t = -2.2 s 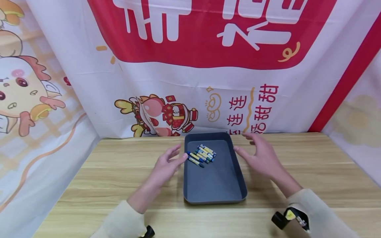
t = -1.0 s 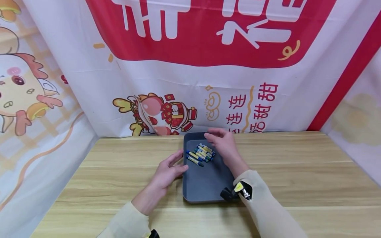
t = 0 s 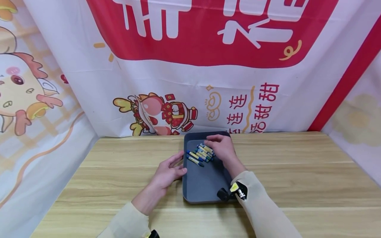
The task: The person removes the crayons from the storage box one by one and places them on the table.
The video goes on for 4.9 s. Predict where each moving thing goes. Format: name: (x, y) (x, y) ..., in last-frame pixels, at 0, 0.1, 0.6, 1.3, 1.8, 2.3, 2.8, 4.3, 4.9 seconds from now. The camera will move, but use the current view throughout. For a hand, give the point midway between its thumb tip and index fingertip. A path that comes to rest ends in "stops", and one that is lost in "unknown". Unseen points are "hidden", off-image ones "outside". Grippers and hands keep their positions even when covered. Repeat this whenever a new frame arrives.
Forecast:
blue crayon with yellow wrapper: hidden hidden hidden hidden (204, 149) (204, 148) (203, 148) (204, 145) (216, 139)
right hand: (203, 139) (204, 140) (205, 145) (201, 147) (201, 148) (200, 147) (199, 147) (200, 143) (213, 137)

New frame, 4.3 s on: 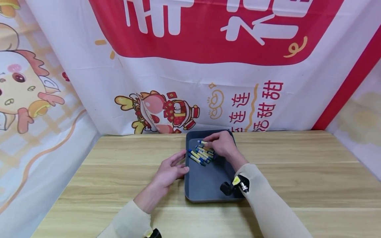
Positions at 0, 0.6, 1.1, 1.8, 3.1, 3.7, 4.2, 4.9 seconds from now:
blue crayon with yellow wrapper: (206, 143) (218, 138) (230, 137) (248, 142) (247, 147) stops
right hand: (202, 142) (215, 136) (227, 135) (242, 140) (243, 145) (244, 144) (242, 140) (232, 136)

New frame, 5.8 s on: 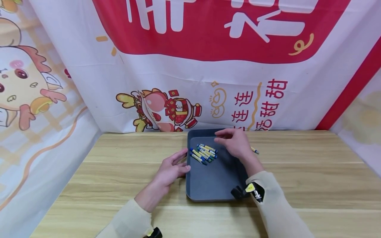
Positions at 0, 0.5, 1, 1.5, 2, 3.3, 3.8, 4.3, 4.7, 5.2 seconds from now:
right hand: (213, 136) (206, 137) (206, 140) (206, 142) (205, 145) (205, 147) (206, 145) stops

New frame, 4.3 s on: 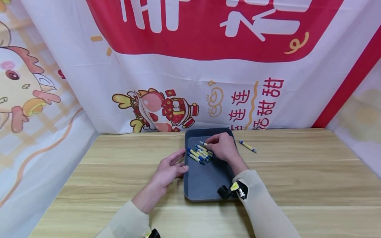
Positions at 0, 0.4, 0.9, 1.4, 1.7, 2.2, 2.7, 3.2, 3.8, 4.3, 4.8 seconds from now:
teal crayon with yellow wrapper: (207, 146) (208, 145) (208, 144) (210, 140) (215, 138) (225, 134) (237, 133) (247, 134) (251, 137) (253, 141) (253, 144)
right hand: (203, 143) (204, 143) (204, 142) (207, 139) (212, 137) (223, 132) (234, 131) (243, 132) (248, 134) (249, 140) (249, 142)

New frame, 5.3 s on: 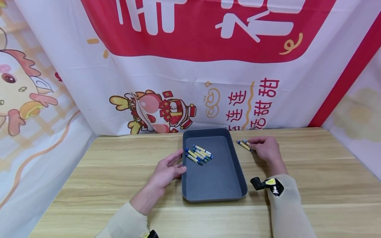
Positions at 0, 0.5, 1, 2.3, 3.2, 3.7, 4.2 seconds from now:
right hand: (246, 143) (246, 142) (246, 142) (227, 130) (207, 131) (202, 133) (201, 136)

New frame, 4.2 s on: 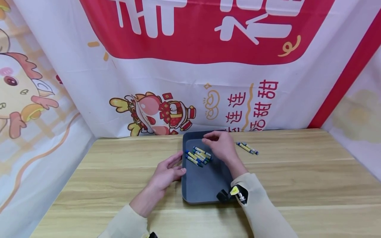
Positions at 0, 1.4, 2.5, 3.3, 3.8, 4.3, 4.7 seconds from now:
blue crayon with yellow wrapper: (202, 151) (202, 152) (202, 152) (203, 148) (203, 146) (204, 146) (205, 143)
right hand: (201, 138) (198, 148) (198, 150) (199, 146) (199, 144) (201, 144) (202, 141)

